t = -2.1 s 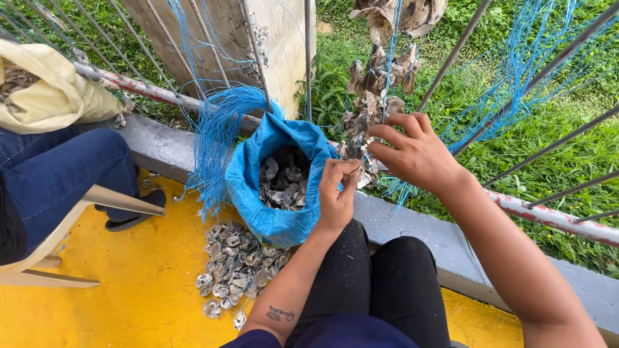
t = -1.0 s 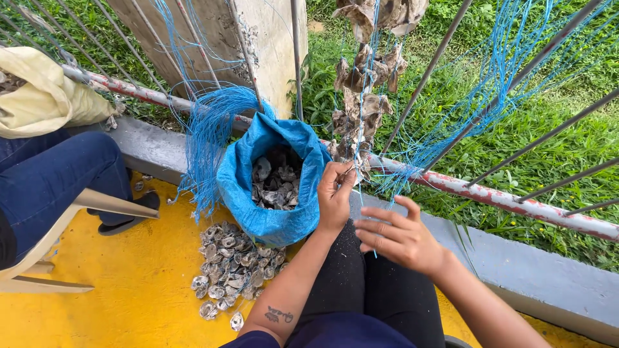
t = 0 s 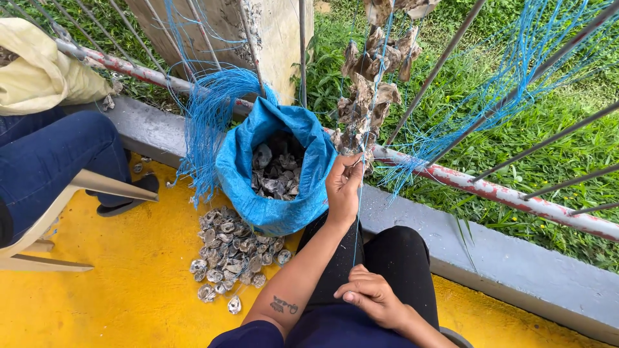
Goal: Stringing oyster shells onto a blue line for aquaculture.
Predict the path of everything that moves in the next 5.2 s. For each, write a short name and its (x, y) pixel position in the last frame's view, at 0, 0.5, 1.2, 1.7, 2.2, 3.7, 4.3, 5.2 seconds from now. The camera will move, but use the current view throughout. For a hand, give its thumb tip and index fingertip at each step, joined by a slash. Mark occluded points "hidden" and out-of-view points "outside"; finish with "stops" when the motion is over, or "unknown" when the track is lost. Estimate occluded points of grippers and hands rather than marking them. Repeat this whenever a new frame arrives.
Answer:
blue line strung with oyster shells: (361, 189) (376, 175) (383, 160) (389, 155) (385, 152) (378, 157) (380, 147) (379, 145)
whitish oyster shell: (356, 162) (368, 165) (373, 156) (373, 156) (373, 156) hidden hidden hidden
small pale oyster shell: hidden hidden hidden hidden hidden (362, 153) (389, 158) (391, 165)
left hand: (362, 165)/(363, 163) (374, 169)/(375, 155) (287, 172)/(283, 167) (289, 176)/(280, 171) (283, 168)/(280, 166) (364, 158)/(374, 155) (386, 162)/(394, 167) (382, 163)/(386, 165)
right hand: (345, 297)/(340, 297) (374, 282)/(364, 276) (390, 264)/(384, 259) (378, 265)/(372, 260) (384, 264)/(379, 258) (394, 175)/(395, 170) (406, 170)/(407, 164) (387, 185)/(421, 150)

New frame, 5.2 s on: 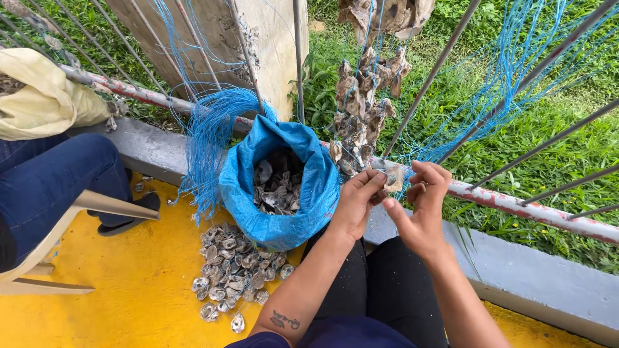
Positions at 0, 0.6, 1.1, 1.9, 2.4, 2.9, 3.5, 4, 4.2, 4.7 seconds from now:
blue line strung with oyster shells: (377, 159) (381, 183) (380, 194) (375, 189) (376, 186) (376, 188) (369, 169) (363, 166) (370, 162) (373, 163)
small pale oyster shell: (390, 178) (407, 196) (396, 204) (357, 181) (353, 173) (351, 176) (360, 207) stops
left hand: (381, 177)/(385, 178) (389, 188)/(389, 185) (400, 208)/(397, 193) (365, 186)/(354, 176) (359, 173)/(352, 163) (358, 176)/(351, 170) (368, 210)/(361, 205) (365, 209)/(358, 203) (364, 209)/(360, 200) (370, 212)/(368, 198)
right hand: (387, 199)/(418, 164) (387, 191)/(393, 182) (388, 203)/(391, 197) (417, 206)/(418, 203) (408, 209)/(409, 208) (412, 206)/(412, 205) (379, 201)/(374, 192) (383, 198)/(368, 187) (388, 200)/(372, 187) (381, 200)/(374, 192)

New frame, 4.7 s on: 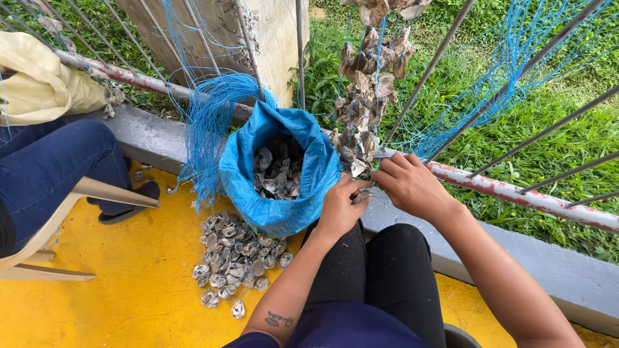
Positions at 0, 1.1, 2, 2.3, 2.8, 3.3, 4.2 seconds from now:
blue line strung with oyster shells: (375, 150) (376, 154) (373, 162) (373, 167) (379, 172) (377, 177) (382, 177)
small pale oyster shell: (361, 195) (370, 193) (373, 190) (375, 191) (379, 196) (372, 185) (372, 185)
left hand: (371, 200)/(369, 185) (374, 199)/(373, 187) (372, 198)/(372, 187) (375, 199)/(374, 190) (380, 209)/(380, 198) (393, 224)/(395, 217) (283, 174)/(284, 162)
right hand: (383, 186)/(376, 178) (380, 186)/(382, 182) (377, 246)/(381, 246) (374, 254)/(378, 251) (375, 252)/(382, 248) (407, 236)/(406, 238) (439, 218)/(437, 216)

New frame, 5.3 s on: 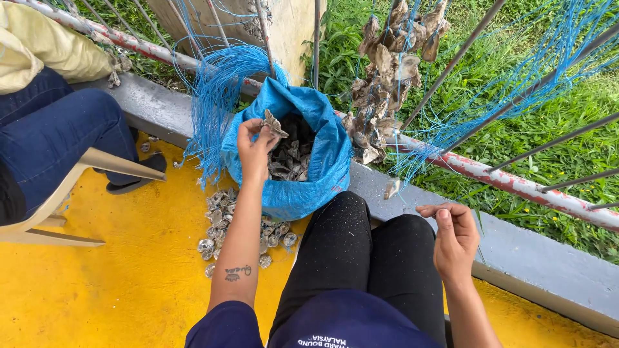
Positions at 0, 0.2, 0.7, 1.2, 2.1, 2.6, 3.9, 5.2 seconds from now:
blue line strung with oyster shells: (398, 164) (395, 163) (405, 156) (394, 153) (391, 145) (392, 147) (393, 147) (404, 173)
long rough grey-brown oyster shell: (274, 126) (260, 122) (284, 133) (293, 134) (359, 167) (361, 173) (371, 185) (399, 200)
left hand: (266, 128)/(261, 123) (267, 129)/(258, 123) (275, 129)/(258, 118) (284, 126)/(274, 124) (358, 154)/(354, 150) (364, 159)/(362, 155) (374, 181)/(368, 176) (404, 175)/(399, 174)
right hand: (443, 213)/(441, 211) (442, 210)/(439, 208) (416, 194)/(415, 191) (386, 179)/(385, 175) (392, 163)/(391, 159) (393, 166)/(394, 162) (374, 190)/(381, 175) (400, 204)/(402, 198)

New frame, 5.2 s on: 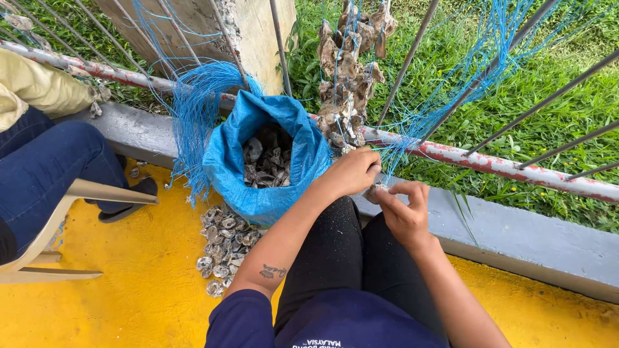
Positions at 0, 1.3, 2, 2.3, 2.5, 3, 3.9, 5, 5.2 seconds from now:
blue line strung with oyster shells: (377, 166) (387, 167) (373, 151) (374, 149) (373, 143) (387, 139) (364, 144) (358, 146) (360, 147)
long rough grey-brown oyster shell: (375, 193) hidden hidden hidden (362, 188) (339, 171) (330, 168) (344, 179) (342, 182)
left hand: (379, 169)/(374, 168) (388, 179)/(391, 169) (353, 200)/(354, 199) (356, 197)/(354, 195) (366, 183)/(364, 184) (340, 168)/(345, 162) (341, 177)/(331, 154) (350, 190)/(342, 156) (344, 194)/(345, 166)
right hand: (377, 197)/(377, 191) (431, 170)/(425, 170) (443, 173)/(438, 170) (439, 173)/(435, 169) (449, 168)/(444, 166) (454, 159)/(449, 157) (362, 179)/(362, 175) (347, 188)/(354, 170) (351, 189)/(358, 172)

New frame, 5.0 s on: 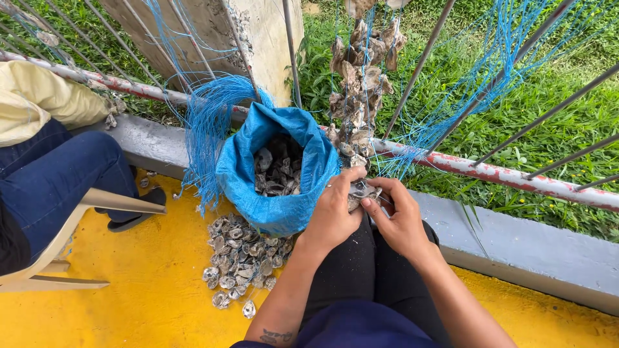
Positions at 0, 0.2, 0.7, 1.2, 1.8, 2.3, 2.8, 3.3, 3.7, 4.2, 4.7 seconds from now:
blue line strung with oyster shells: (375, 159) (376, 161) (387, 159) (401, 181) (401, 159) (401, 160) (406, 155) (408, 155) (414, 162) (413, 162) (409, 164)
long rough grey-brown oyster shell: (362, 192) (359, 195) (365, 209) (382, 233) (400, 230) (424, 194) (416, 197) (419, 196) (428, 191) (429, 193) (423, 199)
left hand: (367, 203)/(360, 169) (363, 208)/(364, 180) (365, 200)/(361, 198) (401, 200)/(419, 192) (405, 189)/(402, 187) (407, 173)/(400, 173) (421, 174)/(416, 175) (430, 187)/(425, 178) (426, 186)/(424, 177) (418, 185)/(431, 174) (415, 182)/(418, 176)
right hand: (364, 201)/(371, 183) (368, 202)/(374, 185) (366, 215)/(370, 202) (383, 236)/(382, 232) (405, 226)/(407, 222) (438, 204)/(441, 202) (430, 196)/(424, 187) (440, 174)/(437, 169) (438, 173)/(434, 166) (433, 174)/(432, 168) (423, 186)/(433, 151)

